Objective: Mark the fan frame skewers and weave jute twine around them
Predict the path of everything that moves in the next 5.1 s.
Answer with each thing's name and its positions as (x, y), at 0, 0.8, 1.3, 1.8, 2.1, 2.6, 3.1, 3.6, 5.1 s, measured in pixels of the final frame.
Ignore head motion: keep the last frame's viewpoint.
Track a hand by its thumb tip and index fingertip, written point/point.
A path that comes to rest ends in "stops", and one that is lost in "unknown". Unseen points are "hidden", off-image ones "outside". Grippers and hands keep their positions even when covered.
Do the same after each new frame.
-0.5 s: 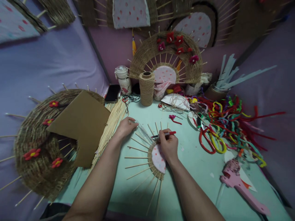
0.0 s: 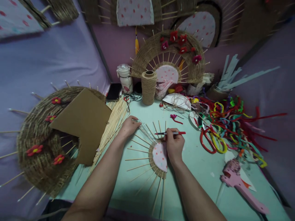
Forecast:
right hand: (168, 128)/(167, 135) (164, 129)/(164, 135) stops

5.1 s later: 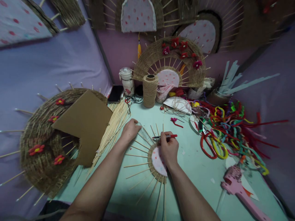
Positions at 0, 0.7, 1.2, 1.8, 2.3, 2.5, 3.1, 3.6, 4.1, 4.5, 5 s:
right hand: (163, 132)/(162, 139) (167, 129)/(165, 131) (166, 131)/(163, 135) (165, 131)/(162, 135) (163, 132)/(161, 138) (163, 132)/(160, 138) (163, 131)/(160, 137) (164, 131)/(161, 138) stops

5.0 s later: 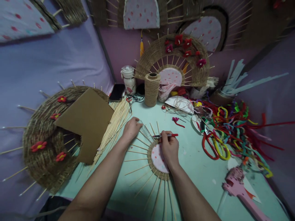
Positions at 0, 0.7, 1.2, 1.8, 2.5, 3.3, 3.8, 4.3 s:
red pen: (166, 136) (166, 136) (166, 136) (166, 136) (166, 136) (165, 136) (172, 135) (163, 136)
right hand: (164, 131)/(161, 139) (164, 131)/(161, 138) (164, 131)/(161, 137) (164, 131)/(161, 137) (164, 131)/(161, 137) (163, 131)/(161, 138) (168, 131)/(166, 128) (160, 134)/(157, 131)

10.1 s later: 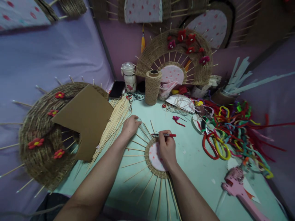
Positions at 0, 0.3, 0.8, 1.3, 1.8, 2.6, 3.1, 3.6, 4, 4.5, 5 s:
right hand: (161, 132)/(160, 136) (161, 132)/(159, 136) (161, 132)/(160, 136) (161, 132)/(159, 136) (165, 131)/(163, 130) (158, 133)/(155, 129) (157, 134)/(154, 130) (160, 133)/(156, 132) (159, 134)/(156, 133) stops

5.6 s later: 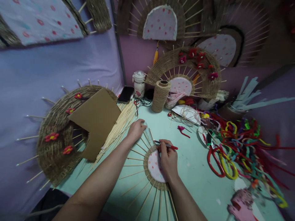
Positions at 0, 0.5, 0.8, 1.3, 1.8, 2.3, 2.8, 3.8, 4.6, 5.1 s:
small fan frame with bare skewers: (152, 168) (152, 168) (152, 168) (152, 168) (152, 168) (152, 168) (152, 168) (152, 168) (150, 172) (162, 168)
clear plastic ruler: (149, 137) (149, 137) (148, 136) (148, 136) (149, 136) (149, 136) (148, 136) (165, 133) stops
red pen: (166, 145) (167, 145) (166, 145) (167, 145) (167, 145) (167, 145) (167, 145) (184, 147) (165, 154) (184, 151)
left hand: (145, 126)/(145, 122) (145, 126)/(145, 122) (145, 126)/(145, 122) (145, 126)/(145, 122) (145, 126)/(145, 122) (145, 126)/(145, 122) (145, 126)/(145, 122) (143, 119)/(141, 115) (145, 124)/(144, 120) (140, 116)/(140, 115)
right hand: (163, 141)/(159, 142) (163, 142)/(159, 142) (163, 141)/(159, 142) (163, 142)/(159, 142) (163, 142)/(159, 142) (163, 142)/(160, 142) (164, 141)/(161, 141) (176, 141)/(182, 140) (155, 150)/(159, 152) (169, 149)/(177, 146)

